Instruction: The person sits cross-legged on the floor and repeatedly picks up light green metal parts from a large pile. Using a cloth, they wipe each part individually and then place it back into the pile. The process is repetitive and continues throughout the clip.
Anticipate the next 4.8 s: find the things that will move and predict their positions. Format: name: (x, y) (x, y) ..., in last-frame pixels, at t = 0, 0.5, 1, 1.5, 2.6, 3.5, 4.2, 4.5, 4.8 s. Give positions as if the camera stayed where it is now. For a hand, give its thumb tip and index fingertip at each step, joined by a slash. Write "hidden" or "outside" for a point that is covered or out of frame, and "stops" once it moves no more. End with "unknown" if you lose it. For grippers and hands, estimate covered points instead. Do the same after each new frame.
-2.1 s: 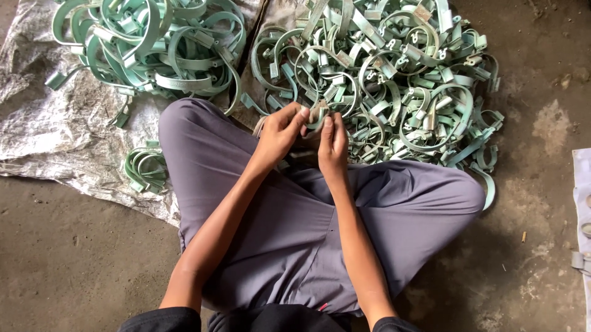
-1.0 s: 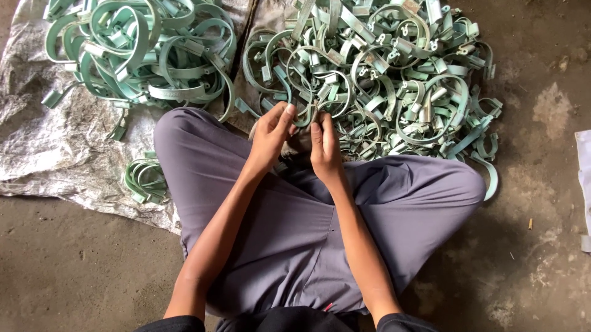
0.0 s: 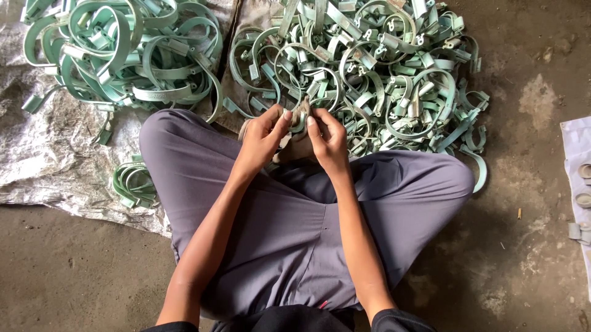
small light green U-shaped clip: (297, 124) (296, 125) (300, 126) (278, 125) (282, 118) (282, 117) (287, 121) (287, 122) (277, 116)
brown wiping cloth: (297, 146) (298, 146) (297, 142) (298, 128) (295, 141) (289, 138) (300, 139) (297, 137) (290, 138)
left hand: (289, 114)/(287, 129) (286, 113)/(285, 128) (290, 111)/(284, 127) (270, 96)/(273, 117) (265, 101)/(268, 125) (265, 99)/(271, 120) (276, 102)/(278, 125) (277, 103)/(277, 128) (262, 101)/(267, 125)
right hand: (308, 118)/(301, 118) (301, 125)/(298, 112) (312, 116)/(310, 107) (313, 108)/(313, 99) (294, 128)/(286, 122) (285, 122)/(280, 113) (304, 115)/(305, 108) (299, 115)/(298, 109) (282, 128)/(277, 122)

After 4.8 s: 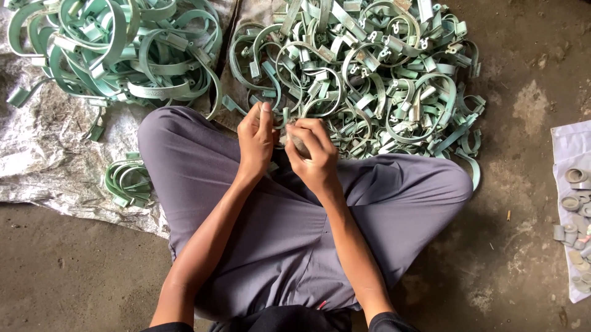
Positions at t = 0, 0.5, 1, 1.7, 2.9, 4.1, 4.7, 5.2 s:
small light green U-shaped clip: (283, 121) (282, 120) (284, 118) (285, 125) (295, 133) (284, 130) (275, 118) hidden
brown wiping cloth: (298, 145) (295, 145) (297, 147) (299, 149) (309, 154) (298, 157) (287, 158) (275, 158)
left hand: (267, 105)/(272, 129) (267, 104)/(269, 129) (271, 104)/(268, 130) (278, 102)/(276, 126) (286, 110)/(291, 133) (276, 111)/(280, 130) (247, 104)/(256, 107) (63, 186)/(77, 182)
right hand: (290, 134)/(285, 129) (289, 135)/(285, 132) (288, 135)/(288, 134) (306, 127)/(304, 122) (322, 130)/(320, 126) (293, 144)/(294, 143) (302, 134)/(304, 130) (280, 135)/(282, 132)

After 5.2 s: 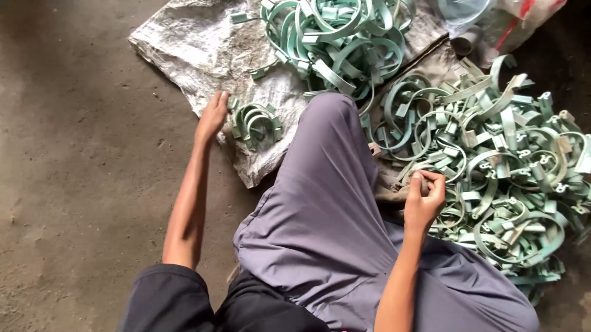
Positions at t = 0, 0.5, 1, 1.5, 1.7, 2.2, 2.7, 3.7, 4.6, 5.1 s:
brown wiping cloth: (397, 187) (428, 202) (435, 212) (423, 212) (429, 207) (429, 209) (449, 211) (530, 248) (519, 200) (467, 206)
large light green curved clamp: hidden hidden hidden hidden hidden hidden hidden (497, 153) (490, 158) (477, 169)
left hand: (229, 93)/(233, 96) (244, 94)/(241, 76) (227, 119)/(230, 105) (200, 87)/(201, 79) (202, 87)/(203, 75) (424, 85)/(441, 65) (400, 108)/(399, 87) (456, 165)/(468, 144) (461, 171)/(474, 156) (456, 170)/(479, 154)
right hand: (418, 174)/(420, 173) (480, 201)/(482, 199) (486, 210)/(488, 208) (469, 204)/(471, 203) (467, 201)/(473, 199) (469, 195)/(472, 193) (479, 197)/(480, 195) outside outside/(587, 165) (497, 205)/(493, 204)

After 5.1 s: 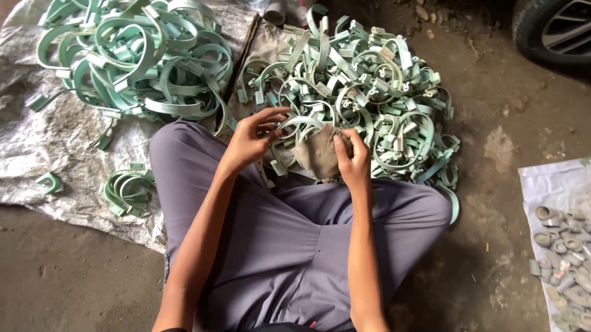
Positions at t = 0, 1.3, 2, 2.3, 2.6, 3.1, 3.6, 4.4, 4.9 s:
large light green curved clamp: (297, 121) (295, 104) (293, 95) (296, 96) (298, 98) stops
left hand: (284, 131)/(290, 108) (277, 106)/(287, 102) (273, 99)/(277, 89) (271, 102)/(285, 96) (275, 103)/(286, 95) (278, 104)/(288, 95) (281, 106)/(290, 104) (276, 103)/(283, 98) (278, 104)/(284, 102)
right hand: (337, 137)/(336, 137) (337, 131)/(330, 144) (324, 136)/(321, 134) (332, 133)/(327, 142) (335, 131)/(331, 153) (332, 134)/(331, 128) (340, 130)/(337, 142) (329, 133)/(329, 121) (334, 133)/(330, 141)

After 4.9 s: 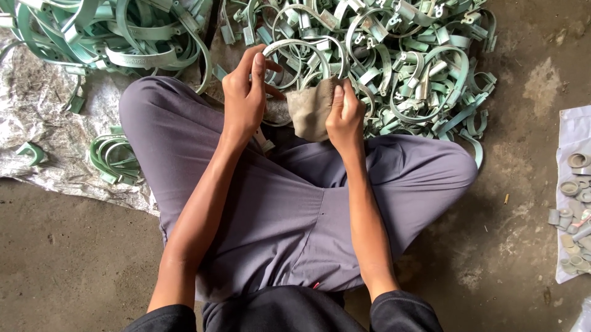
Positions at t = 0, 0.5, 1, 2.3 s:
brown wiping cloth: (311, 110) (311, 108) (309, 111) (382, 104)
large light green curved clamp: (294, 43) (295, 46) (291, 47) (286, 31)
left hand: (260, 57)/(271, 50) (263, 57)/(276, 54) (260, 54)/(275, 58) (239, 51)/(261, 46)
right hand: (340, 89)/(335, 99) (339, 85)/(332, 98) (335, 90)/(330, 94) (450, 89)/(428, 113)

